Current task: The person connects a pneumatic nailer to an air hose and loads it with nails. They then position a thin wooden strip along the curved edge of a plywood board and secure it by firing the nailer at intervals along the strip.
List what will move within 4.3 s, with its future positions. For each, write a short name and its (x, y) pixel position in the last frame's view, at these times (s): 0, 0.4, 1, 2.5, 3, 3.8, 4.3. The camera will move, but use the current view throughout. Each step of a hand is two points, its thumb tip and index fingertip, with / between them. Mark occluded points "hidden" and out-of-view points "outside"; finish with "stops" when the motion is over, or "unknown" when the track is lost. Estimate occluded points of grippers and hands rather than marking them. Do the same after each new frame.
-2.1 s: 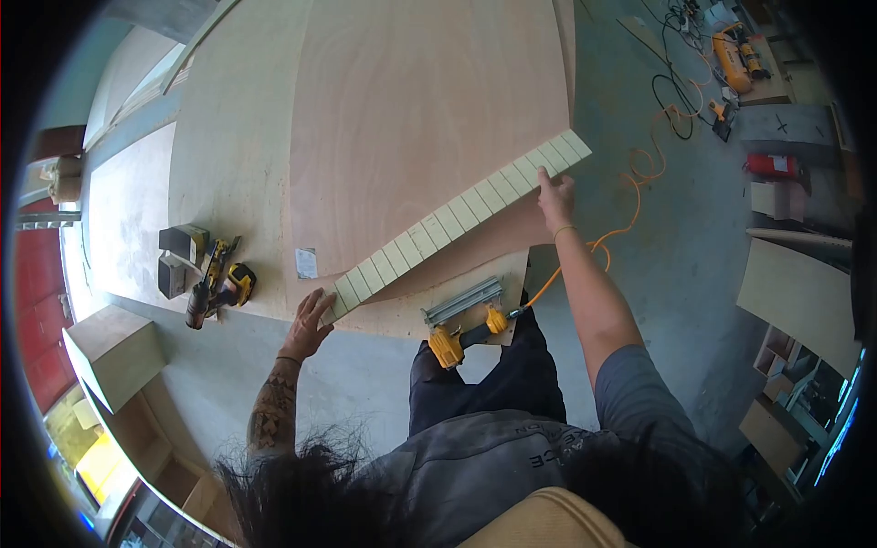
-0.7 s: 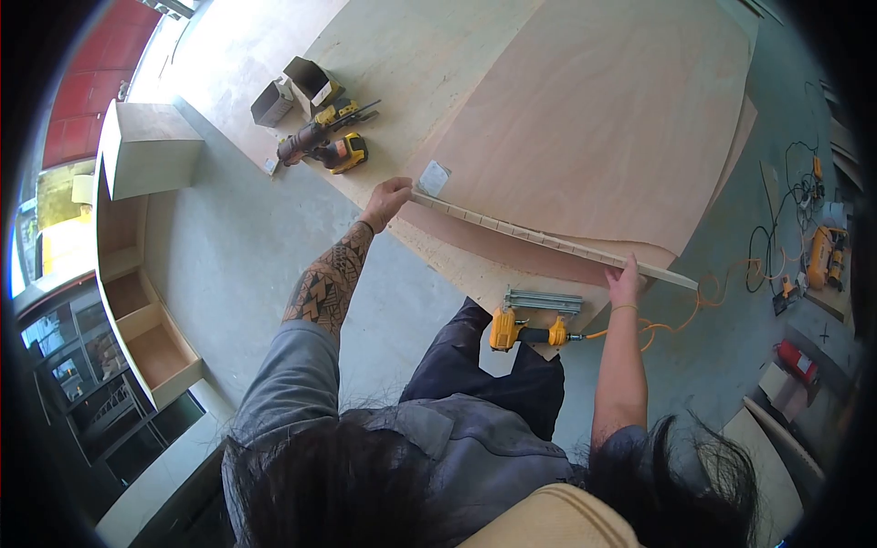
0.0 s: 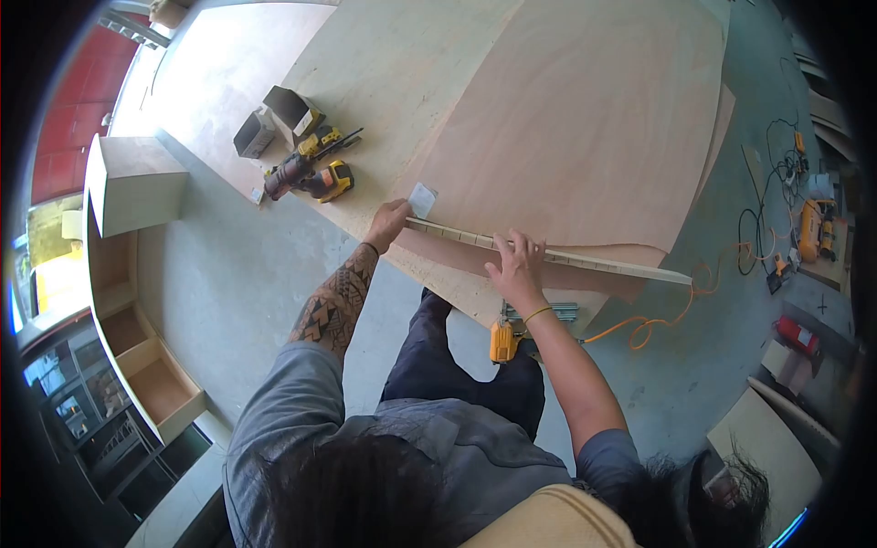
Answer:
kerfed thin wooden strip: (551, 256) (540, 250) (537, 249) (603, 270) (579, 264) (406, 228) (411, 230)
plywood sheet with curved edge and white label: (582, 123) (575, 137) (572, 154) (575, 149) (570, 128) (563, 107) (572, 104)
left hand: (409, 206)/(413, 206) (414, 195)/(414, 205) (407, 190)/(407, 206) (399, 212)/(403, 218) (393, 236)/(398, 215) (400, 232)/(411, 220) (399, 234)/(415, 226)
right hand: (489, 266)/(498, 237) (483, 251)/(490, 237) (514, 235)/(552, 232) (558, 253)/(558, 268) (413, 246)/(396, 202) (405, 239)/(396, 215) (414, 246)/(405, 221)

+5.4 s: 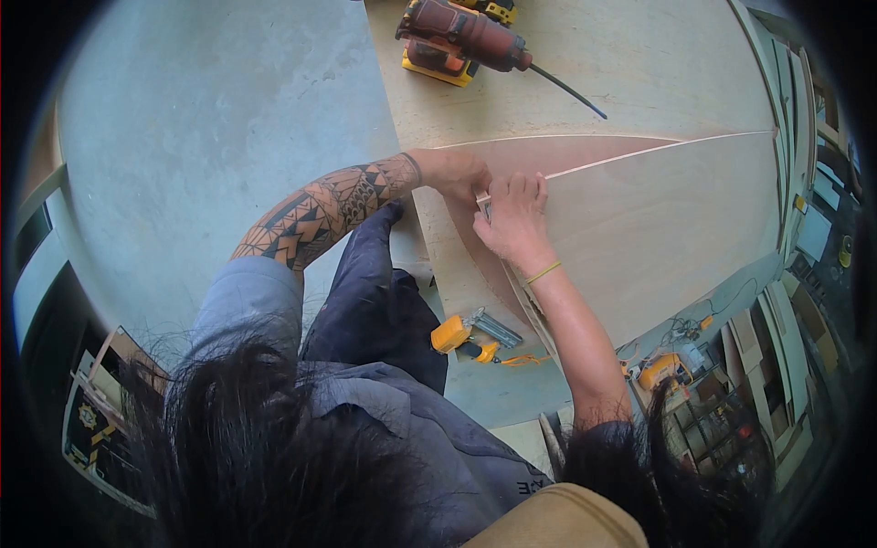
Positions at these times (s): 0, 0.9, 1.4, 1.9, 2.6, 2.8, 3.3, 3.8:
plywood sheet with curved edge and white label: (658, 226) (654, 225) (652, 224) (657, 220) (657, 225) (657, 219) (664, 237) (665, 254)

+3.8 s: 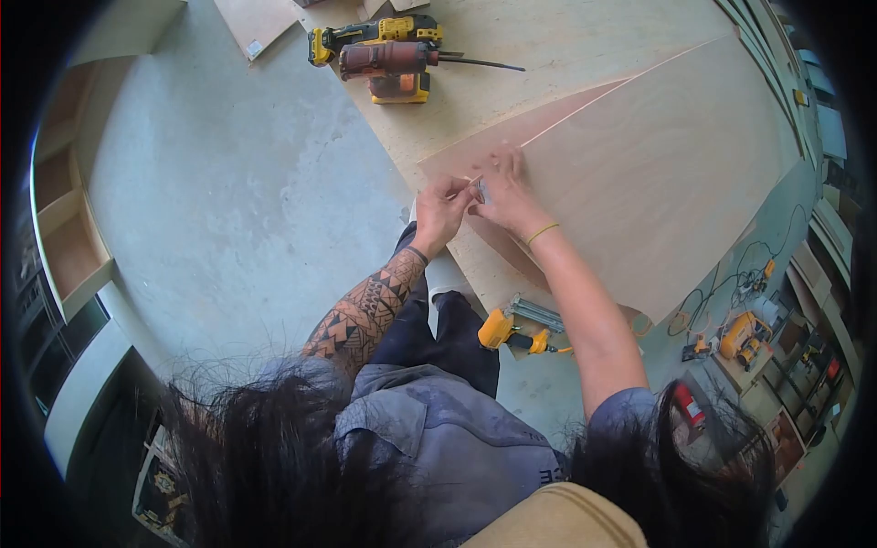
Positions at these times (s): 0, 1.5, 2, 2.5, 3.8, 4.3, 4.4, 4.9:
kerfed thin wooden strip: (521, 249) (561, 280) (552, 279) (532, 261) (521, 255) stops
plywood sheet with curved edge and white label: (655, 171) (653, 211) (654, 187) (653, 175) (644, 158) stops
yellow pneumatic nailer: (518, 332) (522, 331) (539, 341) (563, 236) (558, 189) stops
left hand: (472, 189)/(467, 185) (477, 188)/(447, 165) (473, 190)/(438, 173) (475, 193)/(443, 175) (463, 190)/(467, 176) (464, 192)/(470, 176) (464, 192)/(470, 177) (465, 189)/(457, 178)
right hand: (476, 202)/(477, 163) (524, 341)/(524, 335) (537, 361)/(546, 355) (550, 255)/(568, 250) (479, 202)/(483, 174) stops

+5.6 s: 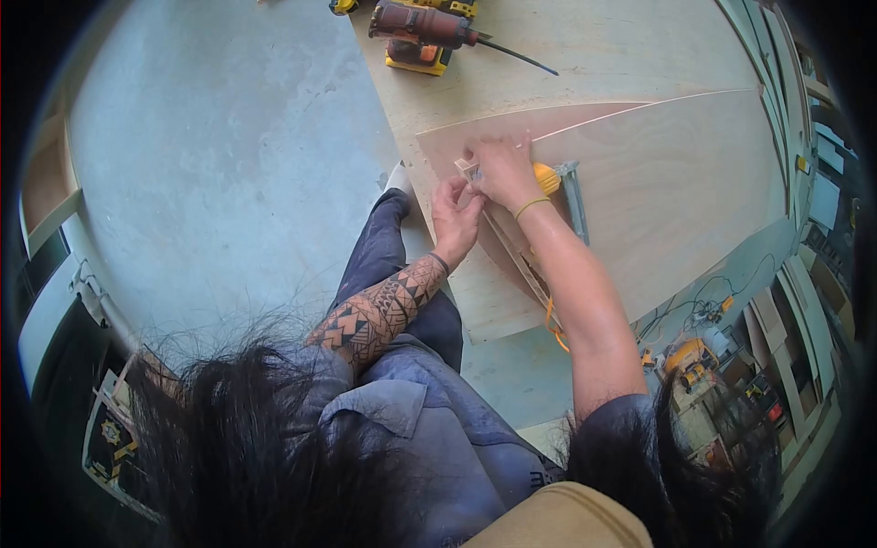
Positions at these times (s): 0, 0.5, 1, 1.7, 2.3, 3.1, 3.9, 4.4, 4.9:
plywood sheet with curved edge and white label: (651, 189) (648, 195) (648, 192) (653, 193) (660, 197) (649, 207) (649, 207) (651, 201) (644, 193)
yellow pneumatic nailer: (559, 196) (559, 196) (559, 196) (559, 196) (542, 200) (520, 215) (519, 207) (513, 204) (516, 200)
right hand: (475, 183)/(474, 160) (468, 179)/(467, 163) (465, 166)/(464, 165) (467, 161)/(468, 153) (529, 222)/(557, 194) (514, 236)/(520, 222) (511, 230)/(518, 222) stops

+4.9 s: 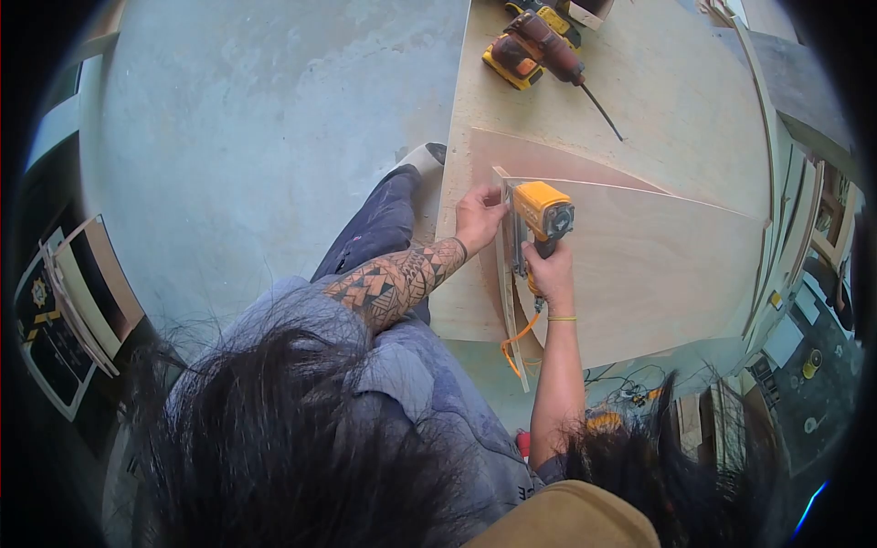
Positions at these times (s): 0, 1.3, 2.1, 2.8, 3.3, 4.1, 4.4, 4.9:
kerfed thin wooden strip: (506, 274) (514, 300) (503, 296) (503, 311) (512, 331) (509, 318) (514, 322) (520, 325)
plywood sheet with curved edge and white label: (637, 267) (640, 295) (612, 340) (625, 369) (625, 369) (625, 369) (630, 355) (630, 359)
yellow pneumatic nailer: (539, 227) (583, 259) (575, 263) stops
orange air hose: (507, 348) (507, 348) (507, 348) (505, 371) (480, 372) (517, 356) stops
left hand: (505, 205)/(498, 192) (507, 206)/(495, 190) (509, 192)/(497, 175) (496, 272)/(489, 258) (520, 340)/(506, 319) (522, 338)/(499, 312) (524, 342)/(503, 316) (526, 354)/(509, 331)
right hand: (525, 245)/(532, 244) (564, 264)/(594, 258) (427, 373)/(429, 369) (504, 395)/(498, 400) (495, 373)/(492, 371) (557, 378)/(560, 373) (574, 357)/(566, 348) (575, 360)/(566, 352)

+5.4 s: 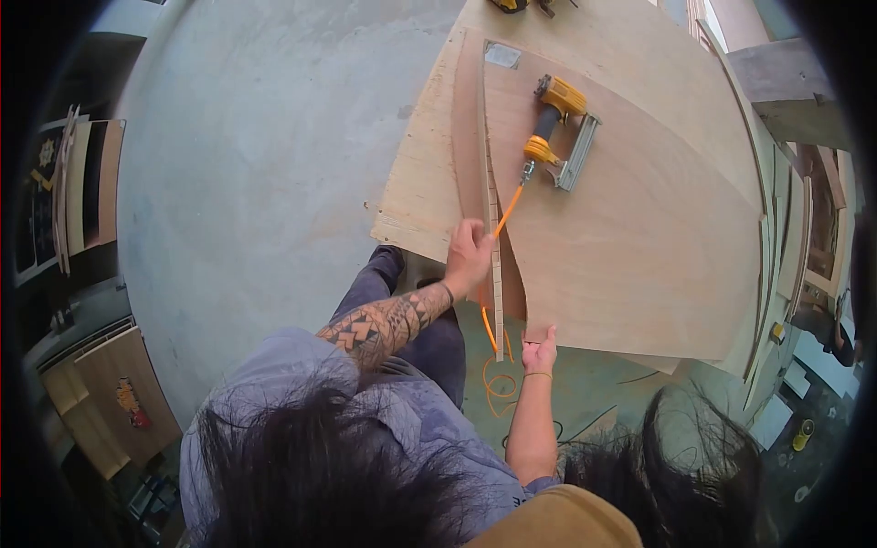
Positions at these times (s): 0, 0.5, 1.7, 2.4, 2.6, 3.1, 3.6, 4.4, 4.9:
kerfed thin wooden strip: (491, 212) (485, 184) (487, 168) (487, 165) (487, 167) (499, 213) (496, 237) (496, 199) (492, 207)
plywood sheet with curved edge and white label: (630, 226) (619, 182) (600, 123) (601, 118) (603, 115) (640, 175) (671, 226) (642, 148) (638, 159)
yellow pneumatic nailer: (554, 127) (554, 127) (554, 127) (554, 127) (554, 127) (554, 127) (554, 127) (585, 109) outside
left hand: (490, 237)/(481, 229) (497, 93)/(479, 74) (493, 81)/(480, 61) (493, 78)/(480, 69) (492, 79)/(481, 73) (488, 82)/(477, 79) (486, 80)/(471, 58) (589, 122)/(585, 113) outside
right hand: (557, 326)/(546, 322) (562, 331)/(549, 333) (561, 338)/(549, 338) (559, 338)/(548, 337) (558, 336)/(547, 333) (544, 252)/(569, 261) (484, 124)/(503, 113) (472, 116)/(502, 104) (480, 126)/(504, 110)

